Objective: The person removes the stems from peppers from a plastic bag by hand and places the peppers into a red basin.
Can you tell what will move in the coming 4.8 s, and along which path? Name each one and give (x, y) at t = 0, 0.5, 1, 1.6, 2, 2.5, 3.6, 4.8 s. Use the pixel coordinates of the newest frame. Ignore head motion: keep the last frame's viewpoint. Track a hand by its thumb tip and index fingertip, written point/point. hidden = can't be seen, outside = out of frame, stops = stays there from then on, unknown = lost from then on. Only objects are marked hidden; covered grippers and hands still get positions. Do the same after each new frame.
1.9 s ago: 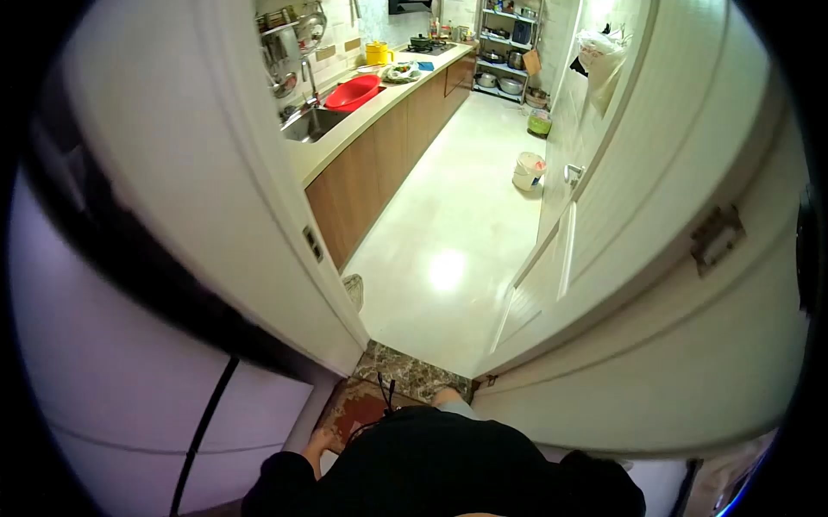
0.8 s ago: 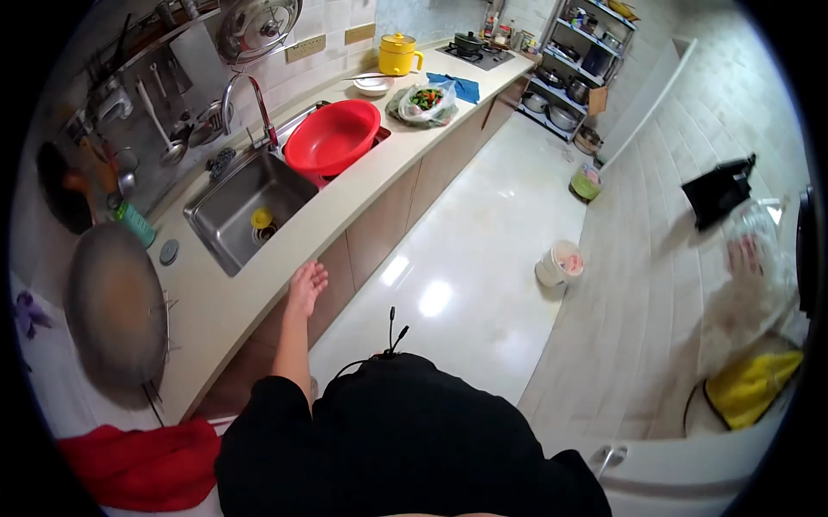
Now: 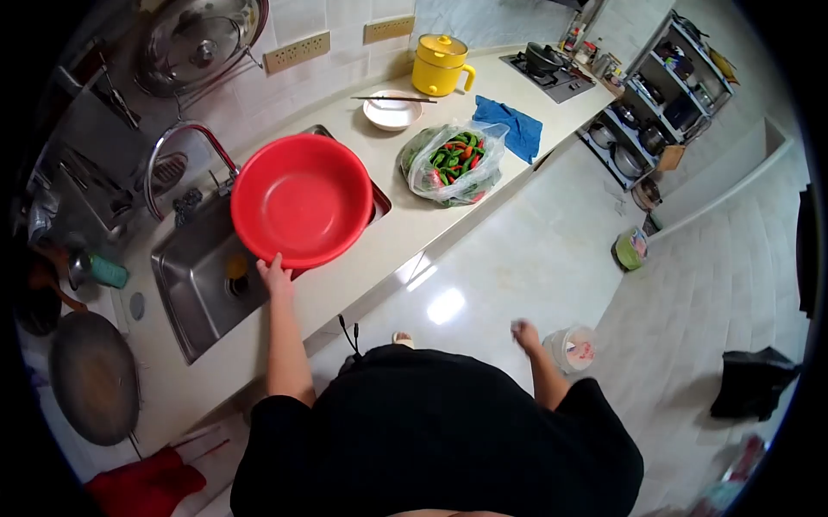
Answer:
thin curved dark green pepper: hidden hidden (433, 146) (357, 203) (350, 200) (317, 233) (334, 226) (334, 226)
short light green pepper: hidden hidden hidden hidden hidden hidden (396, 183) (321, 218)
left hand: (276, 252)/(267, 250) (267, 244)/(265, 250) (302, 225)/(301, 222) (368, 178)/(357, 178) (360, 173)/(359, 172) (358, 188)/(353, 181) (397, 165)/(400, 167) (331, 198)/(319, 188)
right hand: (513, 329)/(514, 328) (450, 168)/(455, 159) (427, 123)/(429, 125) (362, 161)/(369, 166) (364, 152)/(362, 157) (440, 165)/(444, 164) (400, 149)/(396, 155) (442, 130)/(441, 135)

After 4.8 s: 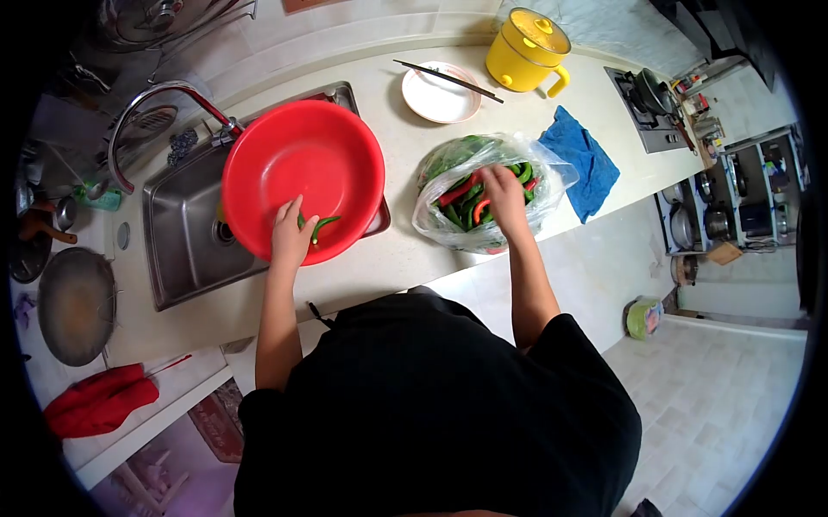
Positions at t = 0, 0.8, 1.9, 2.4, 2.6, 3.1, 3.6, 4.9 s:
red pepper: (476, 178) (403, 223) (395, 241) (397, 242) (398, 250) (314, 191) (318, 208) (318, 208)
curved green pepper: hidden hidden hidden hidden hidden hidden (468, 202) (389, 236)
left hand: (311, 213)/(301, 197) (409, 234)/(410, 224) (395, 255)/(385, 239) (402, 255)/(388, 242) (395, 264)/(385, 248) (327, 223)/(311, 193) (380, 239)/(383, 227) (388, 250)/(388, 244)
right hand: (482, 171)/(478, 175) (426, 207)/(409, 209) (408, 221)/(404, 232) (406, 221)/(398, 234) (400, 226)/(400, 240) (462, 189)/(452, 187) (460, 211)/(471, 208) (394, 218)/(383, 225)

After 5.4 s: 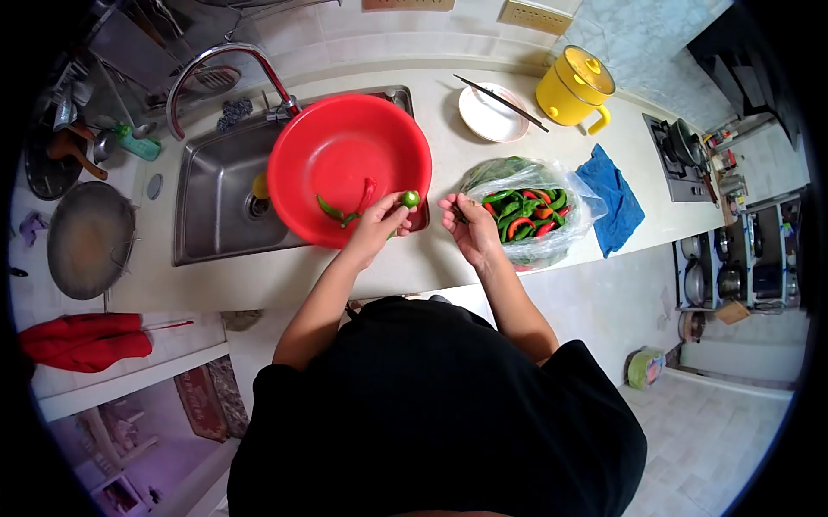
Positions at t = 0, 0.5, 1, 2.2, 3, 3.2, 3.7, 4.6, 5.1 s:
curved green pepper: (405, 203) (388, 195) stops
bunch of pepper stems: (457, 211) (492, 248) (479, 415) hidden hidden hidden hidden hidden hidden
left hand: (406, 210)/(411, 197) (369, 235)/(366, 222) (442, 308)/(449, 306) (536, 473)/(539, 468) (611, 432)/(611, 428) (605, 422)/(605, 416) (582, 408)/(582, 399) (547, 339)/(544, 331) (537, 278)/(535, 261)
right hand: (465, 194)/(453, 200) (503, 230)/(491, 236) (498, 411)/(485, 410) (566, 481)/(564, 475) (579, 489)/(573, 484) (599, 469)/(592, 465) (608, 415)/(598, 414) (596, 322)/(586, 326) (563, 259)/(560, 252)

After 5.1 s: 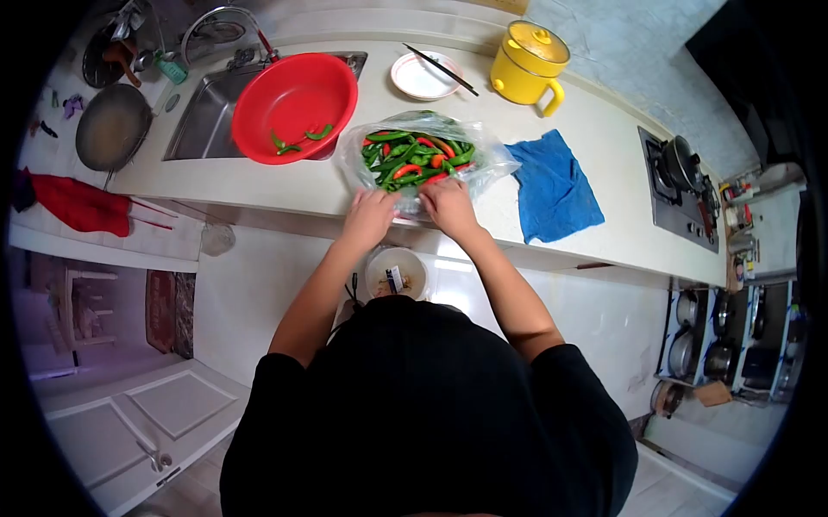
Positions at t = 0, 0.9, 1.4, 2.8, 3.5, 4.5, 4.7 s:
long red pepper: (437, 178) (434, 178) (422, 154) (404, 187) (293, 101) stops
bunch of pepper stems: hidden hidden hidden hidden (322, 148) (350, 142) (344, 143)
left hand: (396, 214)/(398, 195) (382, 191)/(384, 191) (404, 186)/(400, 180) (361, 170)/(372, 172) (336, 146)/(346, 148) (367, 138)/(372, 150) (361, 138)/(362, 153)
right hand: (425, 197)/(425, 189) (420, 188)/(428, 200) (413, 161)/(412, 174) (412, 149)/(413, 144) (398, 179)/(400, 174) (366, 161)/(365, 170) (362, 168)/(358, 175)

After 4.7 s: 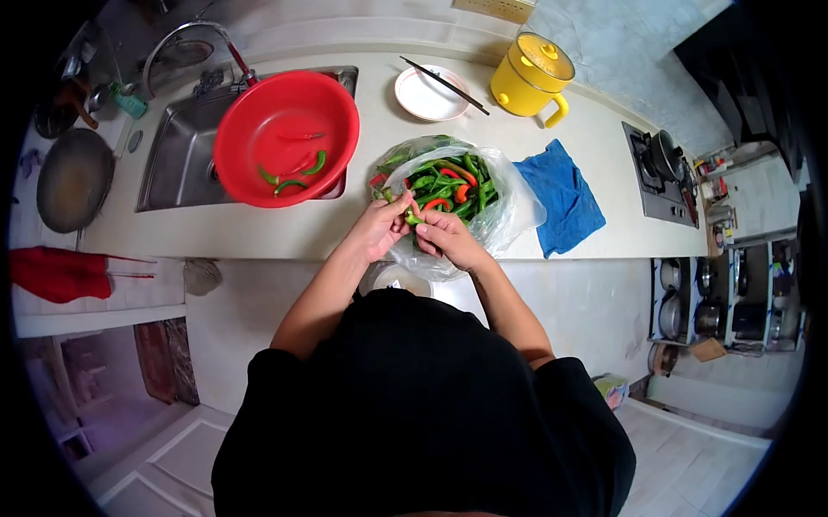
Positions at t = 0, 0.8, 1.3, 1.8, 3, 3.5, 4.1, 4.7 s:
slender green pepper: (414, 220) (294, 175) stops
small green pepper: hidden hidden (434, 161) (404, 195) (284, 164) stops
long green pepper: hidden hidden hidden hidden hidden hidden (395, 202) (289, 154)
bunch of pepper stems: (388, 196) (370, 196) (360, 196) (375, 186) (357, 219) (367, 212) (371, 188) (335, 213)
left hand: (407, 189)/(411, 206) (404, 224)/(409, 214) (373, 198)/(376, 191) (393, 184)/(401, 195) (364, 205)/(370, 205) (373, 198)/(378, 199) (388, 182)/(397, 191) (331, 197)/(338, 198)
right hand: (418, 226)/(412, 233) (422, 178)/(421, 171) (430, 171)/(428, 166) (401, 204)/(399, 214) (429, 190)/(431, 190) (433, 210)/(429, 200) (397, 204)/(395, 214) (350, 145)/(353, 118)

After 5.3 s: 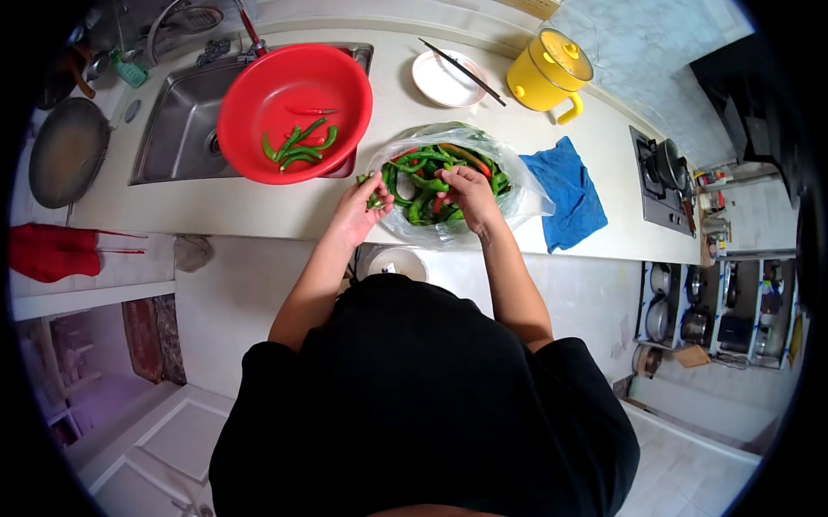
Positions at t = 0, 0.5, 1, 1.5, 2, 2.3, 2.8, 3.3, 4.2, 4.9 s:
thick hooked green pepper: (430, 185) (441, 194) (425, 188) (425, 202) (419, 197) (433, 188) (426, 173) (316, 143) stops
long curved dark green pepper: hidden hidden hidden hidden hidden hidden hidden hidden (469, 177) (452, 207)
bunch of pepper stems: (373, 196) (407, 194) (400, 188) (381, 192) (368, 195) (369, 194) (368, 196) (361, 197) (420, 200) (422, 208)
left hand: (376, 173)/(380, 185) (414, 169)/(426, 177) (413, 167)/(422, 179) (381, 172)/(388, 180) (369, 170)/(376, 184) (365, 172)/(377, 176) (366, 176)/(375, 182) (361, 177)/(368, 182) (423, 176)/(433, 185) (422, 189)/(428, 194)
right hand: (446, 172)/(448, 180) (465, 193)/(453, 180) (432, 196)/(426, 201) (431, 179)/(410, 188) (433, 173)/(408, 180) (443, 193)/(421, 158) (421, 177)/(417, 157) (445, 137)/(439, 131) (485, 179)/(473, 173) (457, 195)/(456, 203)

